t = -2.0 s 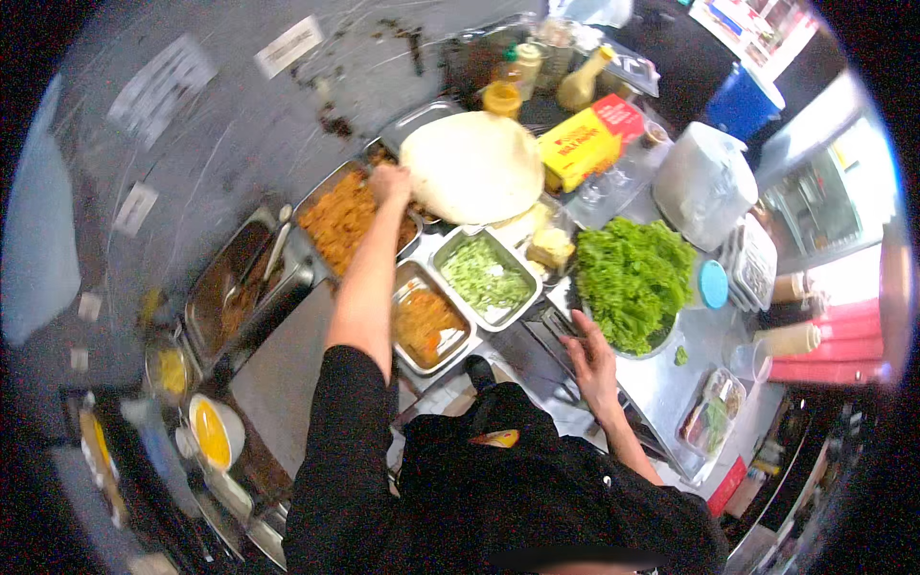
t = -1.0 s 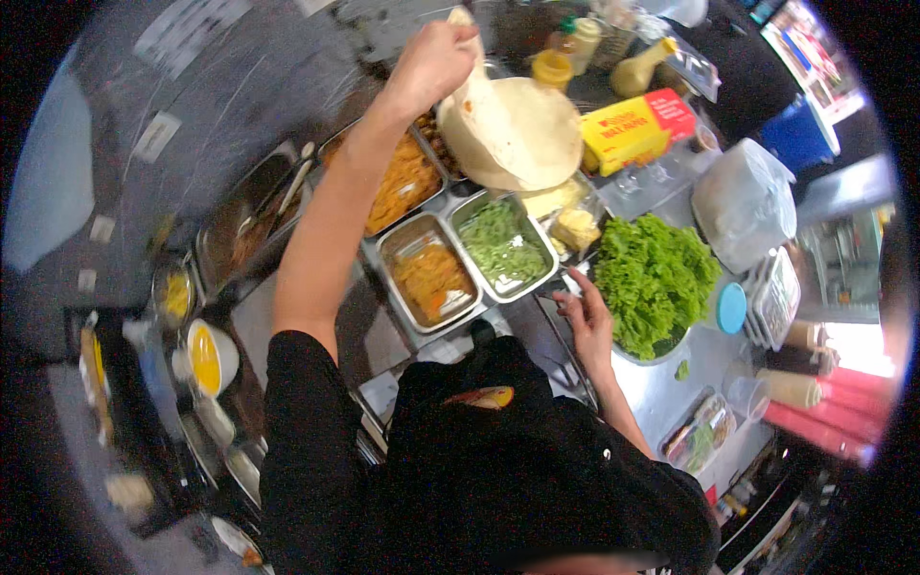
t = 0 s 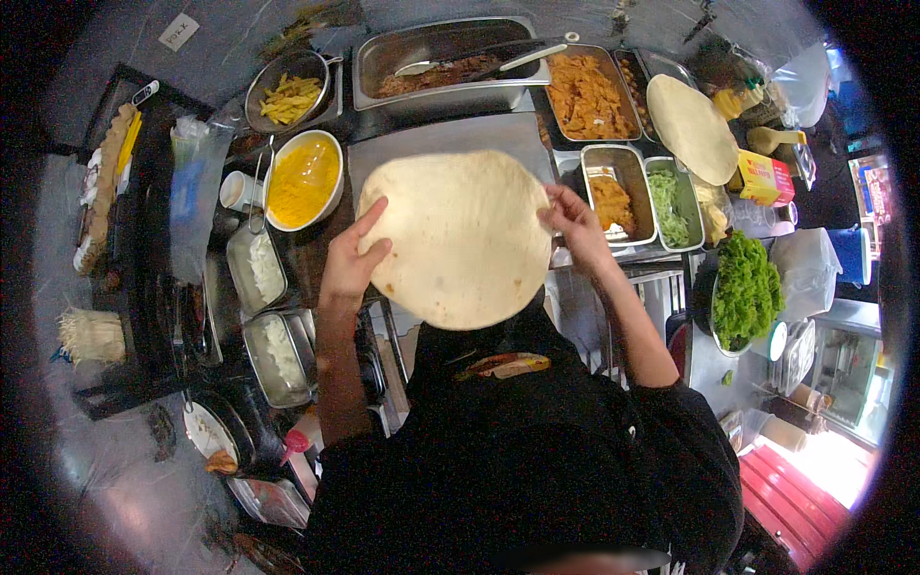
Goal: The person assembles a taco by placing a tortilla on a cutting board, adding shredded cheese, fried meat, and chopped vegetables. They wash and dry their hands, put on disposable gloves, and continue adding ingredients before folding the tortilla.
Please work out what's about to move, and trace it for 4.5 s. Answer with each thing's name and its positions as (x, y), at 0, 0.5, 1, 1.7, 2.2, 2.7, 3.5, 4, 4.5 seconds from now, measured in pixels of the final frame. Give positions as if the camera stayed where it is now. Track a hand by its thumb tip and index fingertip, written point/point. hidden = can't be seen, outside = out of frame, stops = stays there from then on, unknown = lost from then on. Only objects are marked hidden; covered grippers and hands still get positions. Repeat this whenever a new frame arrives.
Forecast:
large flour tortilla: (457, 237) (453, 201) (452, 201) (443, 206) stops
left hand: (393, 246)/(385, 203) (397, 231)/(388, 208) (453, 223)/(445, 195) (435, 217)/(412, 212) (397, 322)/(383, 319) (323, 260)/(308, 243) (315, 215)/(286, 179) (318, 194)/(297, 178) (297, 193)/(294, 171)
right hand: (540, 213)/(535, 191) (528, 195)/(534, 164) (555, 189)/(556, 166) (509, 197)/(506, 168) (455, 226)/(440, 205) (484, 212)/(472, 193) (317, 179)/(327, 135) (319, 180)/(332, 145) (302, 119)/(326, 134)

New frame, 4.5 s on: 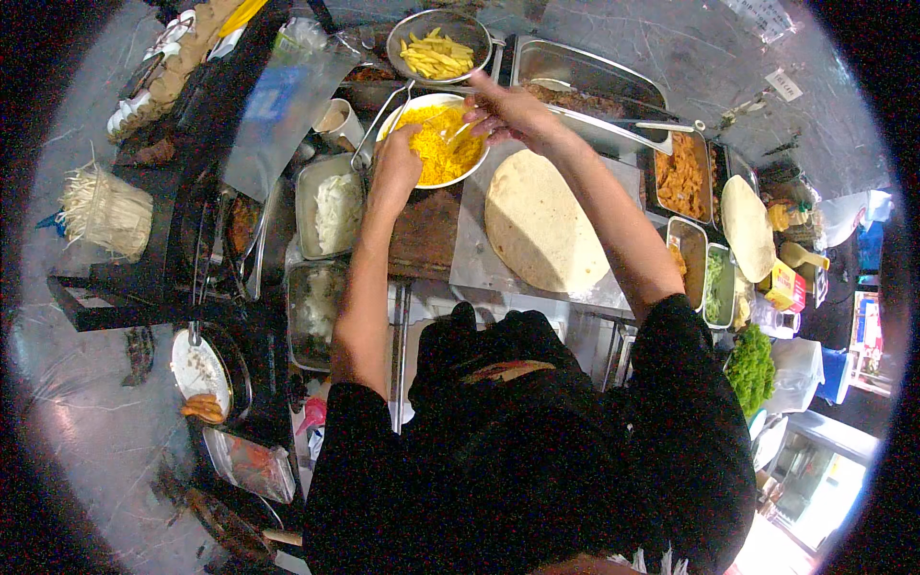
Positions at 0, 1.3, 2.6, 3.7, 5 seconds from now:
small clear plastic cup: (459, 132) (496, 118) (612, 228) (487, 109) (445, 110)
portion of yellow shredded filling: (438, 141) (494, 118) (557, 221) stops
left hand: (412, 149)/(415, 126) (490, 118)/(478, 108) (565, 233)/(568, 209) (445, 130)/(444, 120) (410, 123)/(412, 102)
right hand: (470, 81)/(468, 107) (495, 110)/(495, 111) (600, 229)/(633, 208) (483, 117)/(516, 78) (453, 101)/(472, 101)

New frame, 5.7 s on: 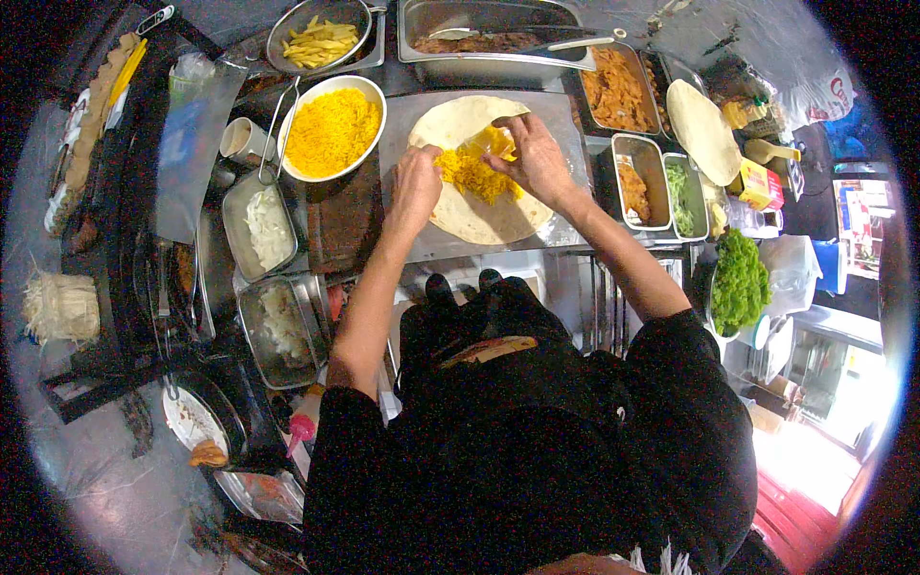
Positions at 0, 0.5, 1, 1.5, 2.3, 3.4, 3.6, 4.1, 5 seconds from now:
small clear plastic cup: (497, 145) (495, 147) (531, 139) (348, 96) (354, 110) stops
portion of yellow shredded filling: (477, 174) (483, 173) (493, 170) (470, 176) (490, 168) (475, 166) (482, 166) (494, 165) (496, 168)
left hand: (438, 165)/(437, 149) (453, 174)/(448, 152) (467, 173)/(476, 154) (449, 169)/(452, 154) (495, 178)/(492, 158) (442, 167)/(445, 151) (436, 171)/(443, 153) (460, 157)/(464, 144) (455, 148)/(469, 139)
right hand: (489, 155)/(500, 123) (482, 156)/(497, 124) (547, 124)/(547, 127) (334, 118)/(351, 71) (517, 177)/(514, 159) (487, 171)/(481, 159) (501, 161)/(489, 147) (508, 150)/(499, 142) (520, 153)/(505, 143)

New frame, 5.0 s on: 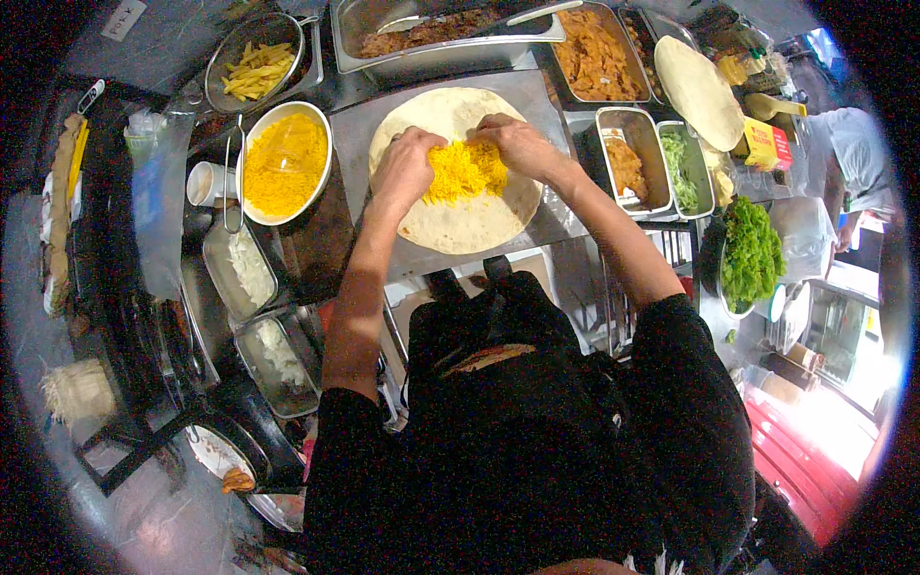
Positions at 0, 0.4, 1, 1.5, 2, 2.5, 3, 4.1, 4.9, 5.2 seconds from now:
left hand: (421, 151)/(436, 138) (441, 190)/(421, 155) (450, 211)/(466, 199) (415, 174)/(426, 155) (412, 157)/(419, 138) (388, 195)/(389, 168) (411, 157)/(412, 141) (547, 570)/(544, 570) (620, 569)/(614, 571) outside
right hand: (493, 144)/(475, 135) (486, 180)/(487, 162) (500, 205)/(486, 196) (509, 156)/(504, 144) (482, 142)/(472, 131) (430, 146)/(411, 137) (465, 114)/(446, 111) outside outside outside

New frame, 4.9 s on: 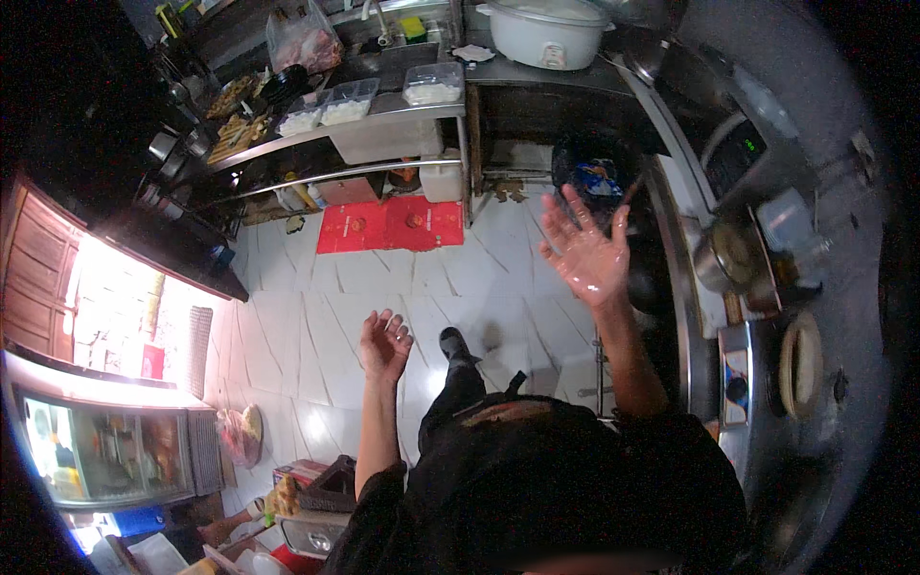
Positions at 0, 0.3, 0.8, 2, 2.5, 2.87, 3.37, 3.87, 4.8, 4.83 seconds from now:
left hand: (374, 315)/(390, 316) (398, 205)/(408, 209) (361, 61)/(368, 65) (390, 55)/(399, 61) (392, 79)/(396, 84) (392, 96)/(392, 101) (396, 109)/(394, 114) (411, 114)/(410, 119) (405, 90)/(404, 95) (403, 89)/(403, 94)
right hand: (627, 210)/(571, 190) (593, 119)/(552, 104) (499, 21)/(477, 22) (408, 84)/(402, 85) (392, 93)/(389, 97) (388, 101)/(391, 104) (395, 112)/(400, 113) (387, 57)/(396, 60) (400, 103)/(402, 102) (399, 104)/(400, 104)

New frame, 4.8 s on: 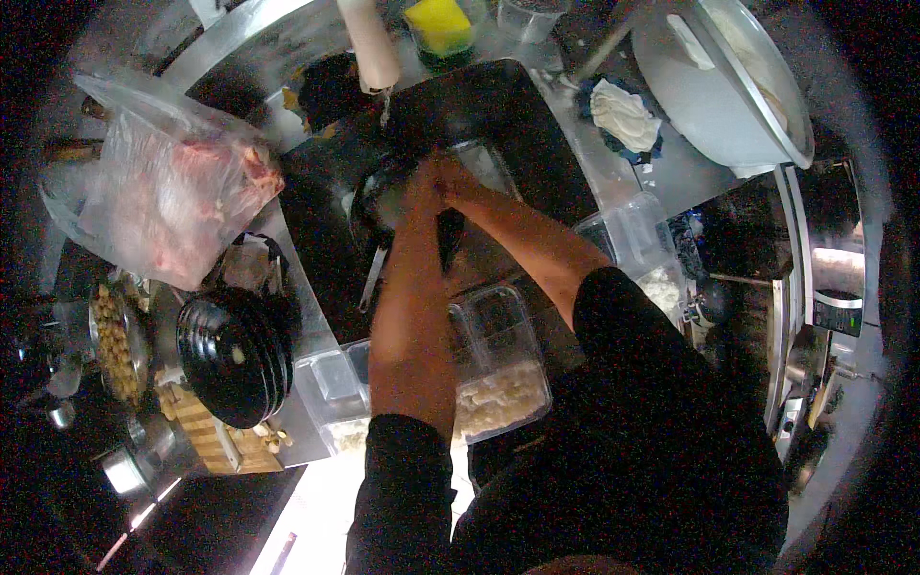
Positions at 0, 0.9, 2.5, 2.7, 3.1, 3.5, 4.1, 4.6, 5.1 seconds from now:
left hand: (445, 159)/(436, 161) (420, 126)/(437, 127) (365, 72)/(380, 81) (356, 138)/(366, 135) (635, 186)/(654, 171) (740, 422)/(750, 422) (752, 451)/(755, 450) (744, 494)/(747, 496) (709, 546)/(714, 545)
right hand: (424, 173)/(420, 167) (423, 165)/(411, 127) (496, 85)/(496, 82) (533, 79)/(529, 72) (730, 344)/(740, 324) (703, 483)/(720, 481) (707, 505)/(715, 512) (696, 520)/(696, 526) (682, 552)/(681, 553)

